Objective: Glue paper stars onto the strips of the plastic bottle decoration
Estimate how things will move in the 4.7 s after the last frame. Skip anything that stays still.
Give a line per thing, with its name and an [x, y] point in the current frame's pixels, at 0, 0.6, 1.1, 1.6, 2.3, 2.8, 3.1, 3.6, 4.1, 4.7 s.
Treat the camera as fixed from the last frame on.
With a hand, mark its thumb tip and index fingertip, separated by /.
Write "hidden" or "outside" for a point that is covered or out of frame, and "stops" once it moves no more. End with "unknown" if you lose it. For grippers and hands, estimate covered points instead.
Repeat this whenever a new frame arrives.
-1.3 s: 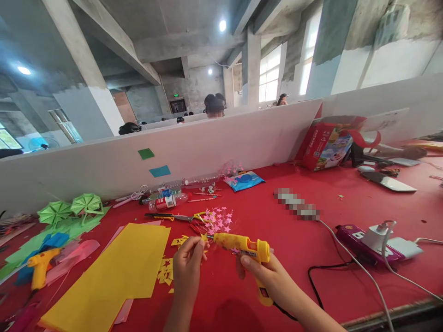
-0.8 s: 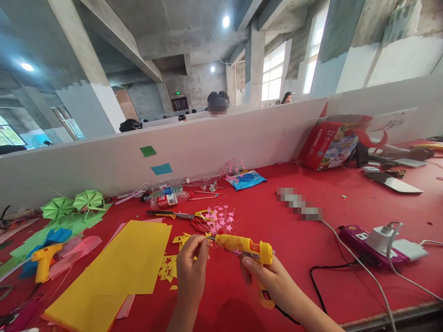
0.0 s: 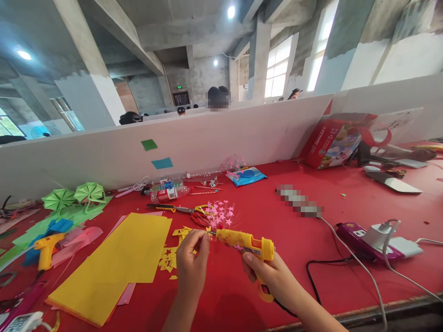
yellow hot glue gun: [252, 244] [252, 245] [252, 245] [254, 245] [257, 223] [260, 225] stops
yellow paper star: [208, 231] [208, 231] [209, 231] [215, 235] [224, 242] [231, 245] [232, 225] [227, 235] [226, 237] [226, 240]
left hand: [207, 234]/[210, 241] [206, 234]/[210, 241] [208, 234]/[211, 241] [211, 240]/[216, 241] [224, 244]/[224, 255] [226, 242]/[226, 257] [220, 236]/[221, 232] [221, 234]/[225, 235] [222, 238]/[226, 236] [222, 241]/[225, 237]
right hand: [241, 252]/[247, 272] [240, 252]/[241, 269] [240, 251]/[240, 269] [243, 250]/[239, 256] [261, 228]/[257, 220] [238, 243]/[236, 248] [236, 226]/[238, 229] [233, 236]/[232, 239] [233, 237]/[231, 242] [233, 241]/[230, 245]

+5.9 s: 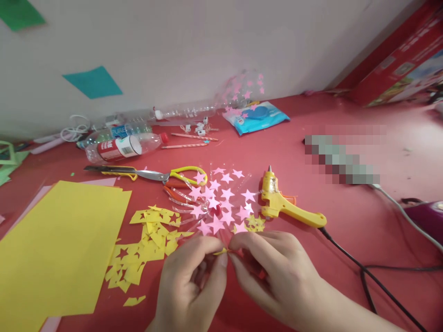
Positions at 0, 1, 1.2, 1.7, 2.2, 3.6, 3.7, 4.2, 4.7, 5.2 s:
yellow paper star: [221, 252] [222, 250] [221, 249] [224, 247] [223, 247] [218, 240] [219, 238] [210, 239] stops
left hand: [218, 254]/[226, 265] [219, 255]/[225, 256] [219, 256]/[223, 256] [219, 253]/[221, 254] [220, 251]/[227, 253] [219, 246]/[221, 260] [220, 247]/[222, 254] [195, 244]/[196, 228] [134, 213]/[142, 235] [195, 223]/[188, 201]
right hand: [237, 255]/[235, 263] [236, 254]/[235, 260] [236, 254]/[233, 257] [238, 251]/[235, 259] [236, 252]/[234, 258] [235, 254]/[217, 245] [235, 250]/[217, 240] [241, 245]/[225, 237] [256, 217]/[250, 203] [252, 198]/[241, 183]

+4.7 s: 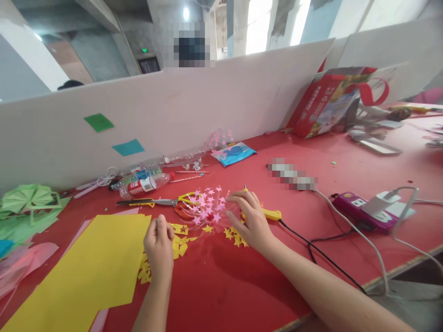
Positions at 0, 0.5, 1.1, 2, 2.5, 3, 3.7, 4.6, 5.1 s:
yellow paper star: [208, 229] [208, 229] [206, 205] [212, 201] hidden hidden hidden [216, 205] [210, 208]
plastic bottle decoration with pink stars: [207, 207] [207, 207] [202, 195] [198, 201] stops
left hand: [165, 217]/[169, 232] [200, 228]/[194, 215] [208, 216]/[198, 208] [203, 216]/[194, 214] stops
right hand: [230, 210]/[225, 203] [229, 203]/[224, 196] [220, 189]/[216, 187] [217, 205]/[211, 199] [214, 210]/[208, 200] [214, 210]/[206, 202] [214, 210]/[208, 201] [220, 208]/[218, 207] [218, 211]/[217, 205]

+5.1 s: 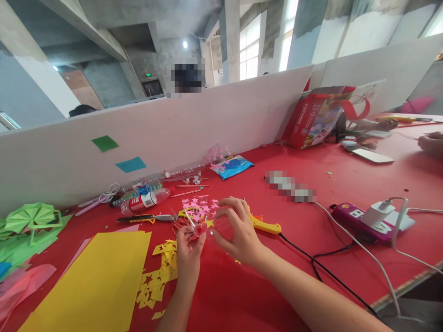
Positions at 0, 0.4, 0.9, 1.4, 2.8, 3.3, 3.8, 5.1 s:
yellow paper star: [209, 223] [201, 240] [203, 239] [212, 235] [185, 248] [183, 248] [180, 233] [192, 230]
plastic bottle decoration with pink stars: [197, 215] [192, 216] [194, 216] [201, 219] [186, 224] [188, 225] [183, 211] [192, 217]
left hand: [203, 232]/[193, 228] [199, 236]/[188, 228] [200, 235]/[190, 228] [206, 236]/[190, 224] [186, 233]/[185, 226] [187, 234]/[186, 228] [189, 231]/[182, 232] [196, 236]/[190, 231]
right hand: [217, 227]/[215, 220] [211, 238]/[206, 237] [209, 241]/[207, 243] [218, 233]/[213, 240] [231, 203]/[224, 202] [220, 210]/[214, 211] [225, 229]/[217, 226] [206, 252]/[199, 247]

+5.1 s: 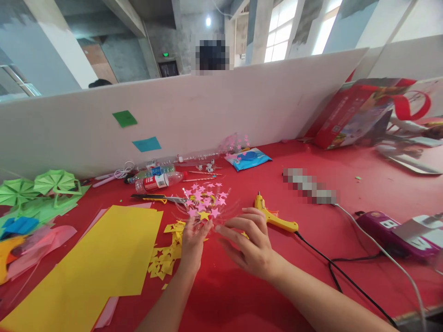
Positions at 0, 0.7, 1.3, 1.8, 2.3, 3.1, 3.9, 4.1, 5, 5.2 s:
yellow paper star: [204, 215] [205, 216] [204, 215] [207, 218] [207, 217] [212, 217] [214, 219] [211, 219] [191, 214] [192, 221]
right hand: [223, 237]/[217, 231] [224, 232]/[217, 234] [225, 234]/[216, 239] [225, 232]/[216, 229] [222, 241]/[216, 240] [224, 237]/[214, 238] [225, 239]/[216, 240] [226, 237]/[219, 238] [226, 228]/[220, 227] [228, 232]/[221, 233]

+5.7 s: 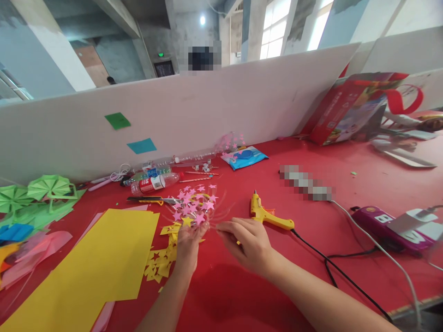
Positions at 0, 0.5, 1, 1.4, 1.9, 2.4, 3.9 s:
right hand: [223, 232]/[216, 235] [220, 232]/[215, 226] [215, 228]/[214, 226] [217, 231]/[214, 234] [216, 232]/[214, 235] [219, 231]/[211, 227] [218, 234]/[209, 233]

